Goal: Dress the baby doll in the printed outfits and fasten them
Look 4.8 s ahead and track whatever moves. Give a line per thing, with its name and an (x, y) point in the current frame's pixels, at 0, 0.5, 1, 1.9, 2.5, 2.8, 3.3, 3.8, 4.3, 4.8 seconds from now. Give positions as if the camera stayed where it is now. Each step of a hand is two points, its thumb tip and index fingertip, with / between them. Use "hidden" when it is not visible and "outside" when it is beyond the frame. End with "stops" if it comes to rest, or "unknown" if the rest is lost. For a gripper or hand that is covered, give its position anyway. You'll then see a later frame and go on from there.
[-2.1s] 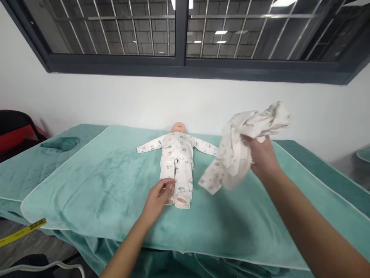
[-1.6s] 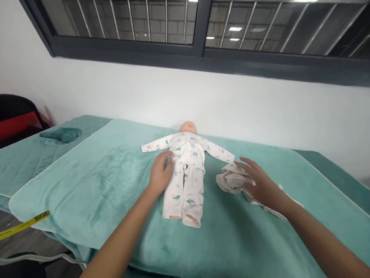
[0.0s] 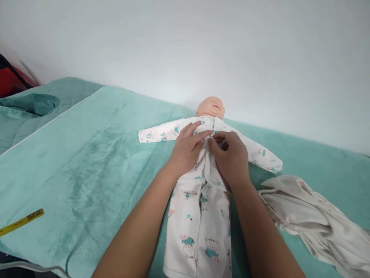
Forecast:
teal-printed baby shirt: (207, 147) (208, 149) (210, 149) (210, 146) (210, 143) (210, 142) (227, 140) (231, 141) (242, 155) (241, 156)
left hand: (200, 140)/(212, 133) (204, 141)/(215, 135) (202, 144)/(211, 137) (203, 151)/(212, 152) (207, 148)/(206, 144) (200, 146)/(199, 147) (157, 129)/(155, 129) (145, 133)/(145, 130) (144, 137)/(146, 131) (150, 132)/(152, 129)
right hand: (211, 141)/(212, 140) (218, 140)/(217, 141) (227, 139)/(227, 141) (218, 156)/(215, 159) (222, 143)/(223, 146) (229, 142)/(232, 148) (245, 139)/(244, 141) (256, 140)/(257, 143) (286, 171)/(285, 176) (282, 172)/(286, 177)

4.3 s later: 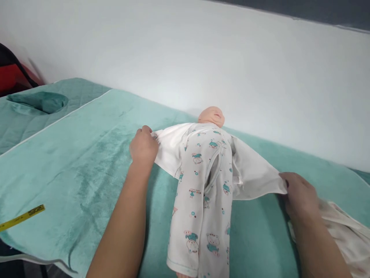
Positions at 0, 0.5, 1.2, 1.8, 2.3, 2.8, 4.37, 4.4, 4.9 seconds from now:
teal-printed baby shirt: (240, 161) (242, 160) (233, 173) (233, 159) (232, 159) (234, 159) (172, 152) stops
left hand: (150, 139)/(152, 133) (156, 134)/(158, 132) (184, 133)/(183, 126) (172, 127)/(173, 128) (183, 132)/(189, 127) (181, 133)/(185, 127) (173, 129)/(178, 128) stops
right hand: (278, 177)/(277, 181) (274, 177)/(278, 182) (232, 146)/(232, 137) (245, 144)/(240, 141) (244, 145)/(239, 143) (242, 145)/(238, 142) (179, 132)/(180, 132) (179, 132)/(181, 132) (179, 137)/(181, 137)

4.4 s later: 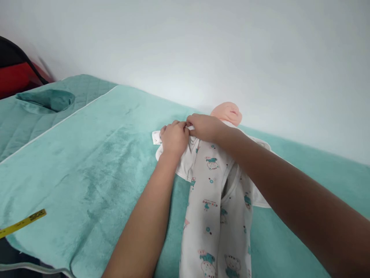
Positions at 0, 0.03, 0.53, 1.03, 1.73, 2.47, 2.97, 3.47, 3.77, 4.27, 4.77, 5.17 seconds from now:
baby doll: (219, 153) (218, 153) (218, 153) (240, 154) (219, 153) (210, 142) (204, 144) (210, 152) (214, 151) stops
teal-printed baby shirt: (186, 158) (186, 158) (186, 158) (195, 158) (186, 157) (275, 186) (276, 181) (297, 219) stops
teal-printed baby pants: (219, 207) (219, 207) (219, 207) (219, 207) (219, 207) (219, 207) (219, 207) (219, 207) (215, 220) (216, 234) (214, 238) (213, 243)
left hand: (184, 128)/(189, 127) (184, 128)/(189, 127) (183, 130)/(188, 127) (180, 131)/(185, 127) (173, 135)/(177, 130) (255, 151)/(254, 146) (244, 130)/(249, 125) (246, 143)/(242, 138) (221, 154)/(207, 133) (216, 176)/(207, 162) (197, 183)/(197, 177) (205, 210)/(194, 200)
right hand: (190, 132)/(191, 131) (191, 132)/(192, 132) (191, 138)/(192, 137) (212, 129)/(209, 124) (241, 136)/(230, 129) (268, 154)/(264, 145) (289, 161)/(291, 150) (286, 151)/(282, 145) (236, 157)/(237, 144) (249, 162)/(251, 166) (252, 182)/(253, 187) (242, 206)/(251, 207)

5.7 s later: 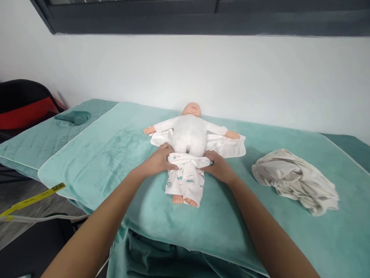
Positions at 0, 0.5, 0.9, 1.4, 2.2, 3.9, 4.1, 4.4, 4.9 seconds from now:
baby doll: (190, 133) (190, 133) (190, 133) (190, 133) (190, 133) (191, 136) (192, 134) (159, 121) (131, 118)
teal-printed baby pants: (187, 178) (187, 181) (188, 179) (190, 196) (188, 213) (147, 177) stops
left hand: (178, 170)/(173, 160) (177, 202)/(178, 169) (184, 205)/(179, 170) (179, 211)/(178, 182) (177, 222)/(173, 213) (184, 140)/(185, 142) (182, 135)/(186, 137) (142, 119)/(151, 127) (118, 119)/(127, 129)
right hand: (199, 169)/(205, 166) (195, 204)/(196, 172) (190, 202)/(198, 180) (196, 206)/(195, 198) (227, 251)/(214, 214) unknown

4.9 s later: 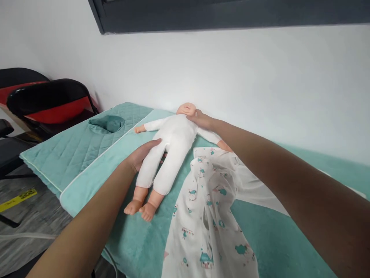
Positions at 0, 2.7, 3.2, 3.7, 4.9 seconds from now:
cream baby shirt: outside outside outside outside (356, 250)
right hand: (184, 115)/(186, 111) outside unknown

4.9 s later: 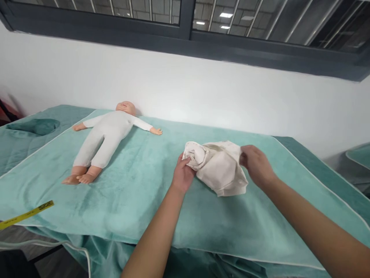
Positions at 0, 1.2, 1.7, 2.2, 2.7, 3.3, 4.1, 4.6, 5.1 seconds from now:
cream baby shirt: (211, 164) hidden hidden (181, 165) (188, 165) (192, 183) (194, 162) (190, 163) (185, 156)
cream baby pants: (224, 170) (205, 154) (276, 171) stops
right hand: (240, 149)/(243, 154) (213, 163)/(206, 158) (279, 174)/(274, 171) (187, 161)/(186, 145) (206, 145)/(195, 132) (205, 144)/(201, 147) (241, 146)/(233, 143) (215, 140)/(215, 138) (189, 145)/(193, 136)

